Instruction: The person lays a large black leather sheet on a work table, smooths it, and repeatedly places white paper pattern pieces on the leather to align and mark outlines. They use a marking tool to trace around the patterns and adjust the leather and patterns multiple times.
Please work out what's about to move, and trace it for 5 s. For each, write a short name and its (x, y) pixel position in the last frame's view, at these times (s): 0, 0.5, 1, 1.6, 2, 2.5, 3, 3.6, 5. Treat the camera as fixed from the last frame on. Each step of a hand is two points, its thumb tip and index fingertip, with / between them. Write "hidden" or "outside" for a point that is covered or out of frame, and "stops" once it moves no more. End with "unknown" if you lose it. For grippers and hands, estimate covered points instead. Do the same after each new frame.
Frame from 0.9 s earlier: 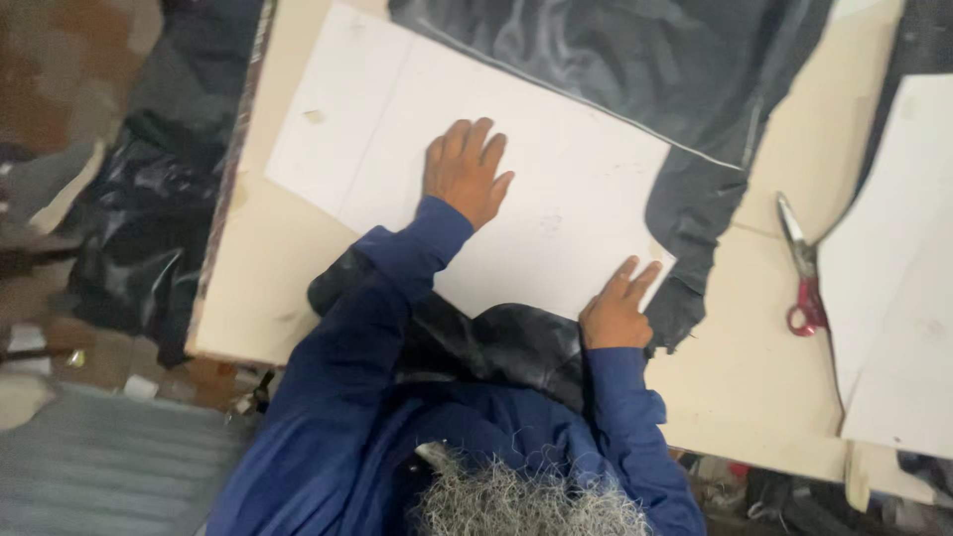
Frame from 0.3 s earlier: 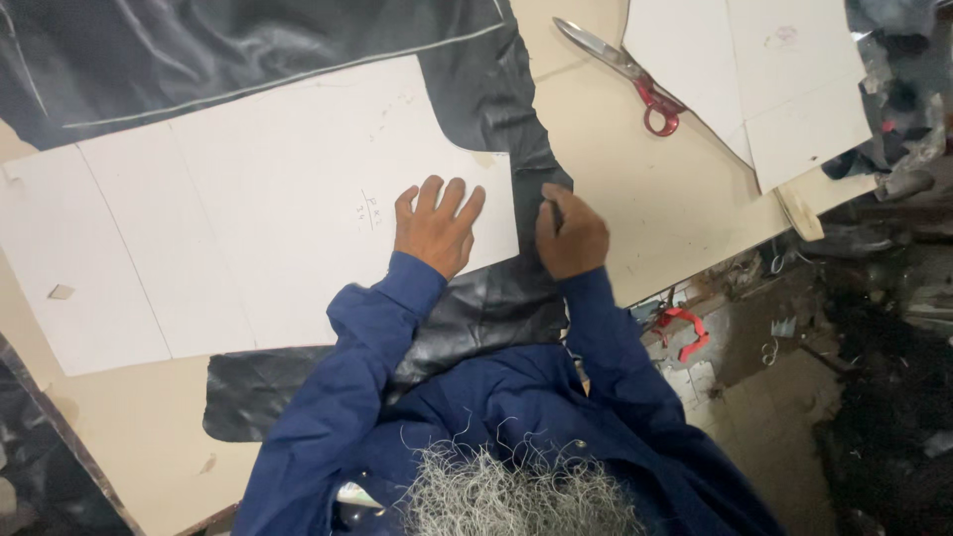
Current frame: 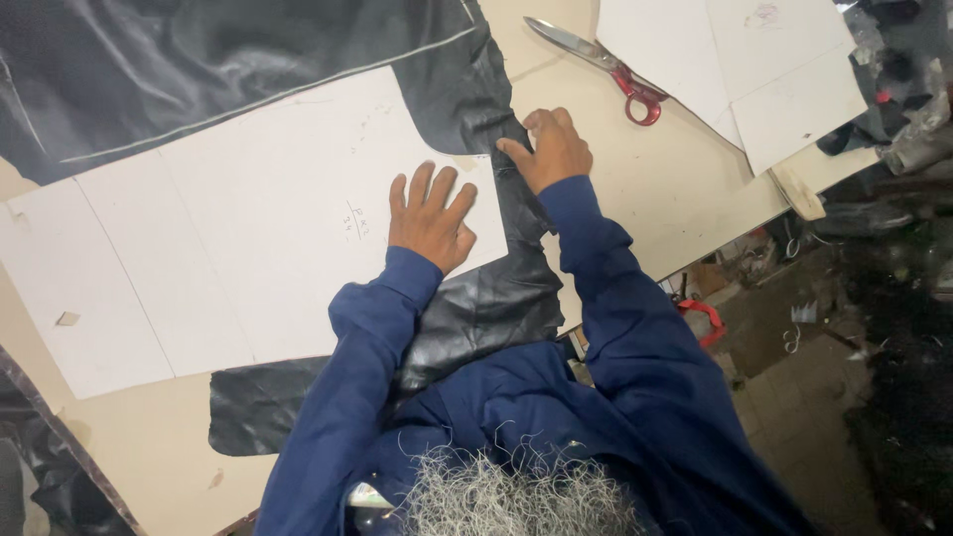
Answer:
white paper pattern piece: (253, 232) (249, 232) (256, 225) (253, 223) (249, 220) (251, 214) (250, 221) (256, 220) (293, 220)
small pale marking chalk: hidden hidden hidden (562, 255) (569, 214) (430, 62) (487, 71) (554, 169) (320, 85)
large black leather sheet: (261, 67) (247, 71) (264, 67) (260, 68) (255, 28) stops
left hand: (461, 224)/(472, 186) (480, 232)/(484, 181) (489, 236)/(491, 181) (485, 234)/(487, 181) (486, 234)/(491, 178) (479, 225)/(478, 176) (477, 216)/(478, 174) (479, 215)/(486, 175) (483, 205)/(431, 124)
right hand: (507, 140)/(530, 131) (525, 153)/(546, 153) (534, 264)/(551, 277) (537, 245)/(556, 242) (558, 219)/(563, 199) (432, 72)/(437, 52) (485, 78)/(490, 60) (551, 170)/(552, 155) (317, 85)/(311, 80)

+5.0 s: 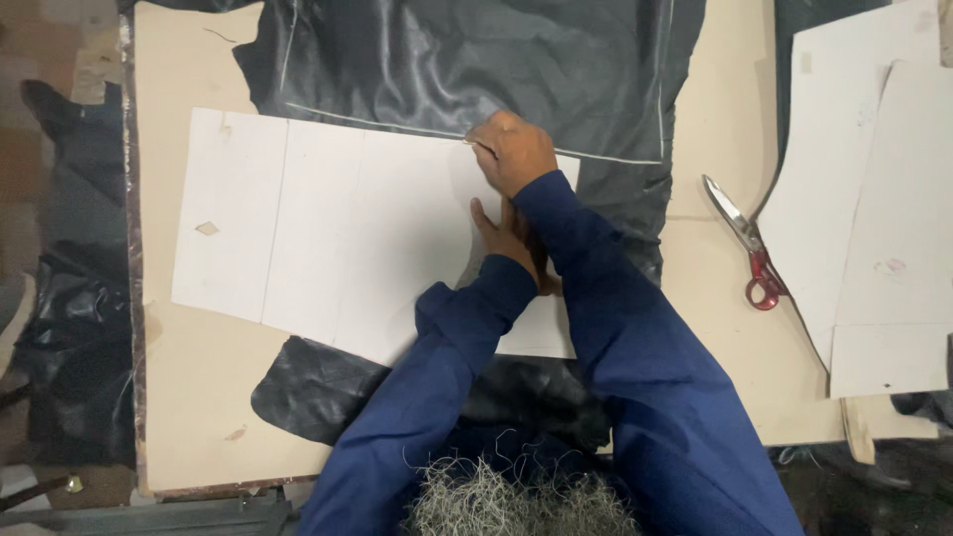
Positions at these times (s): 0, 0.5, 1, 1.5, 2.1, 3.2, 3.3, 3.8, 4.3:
white paper pattern piece: (384, 241) (384, 241) (384, 241) (384, 241) (384, 241) (399, 163) (394, 155) (421, 140) (415, 139)
small pale marking chalk: (476, 143) (605, 165) (459, 142) (337, 127) (648, 145) hidden hidden (601, 213) (601, 202)
left hand: (564, 295)/(546, 208) (564, 293)/(557, 196) (341, 187)/(304, 155) (326, 200)/(295, 153) (343, 191)/(323, 147) (414, 272)/(455, 198) (412, 270)/(448, 199) (431, 250)/(450, 200) (430, 254)/(444, 200)
right hand: (475, 142)/(471, 136) (603, 166)/(603, 157) (466, 145)/(458, 132) (343, 133)/(334, 124) (641, 157)/(642, 150) (457, 288)/(447, 284) (502, 260)/(497, 254) (599, 220)/(600, 213) (592, 209)/(597, 193)

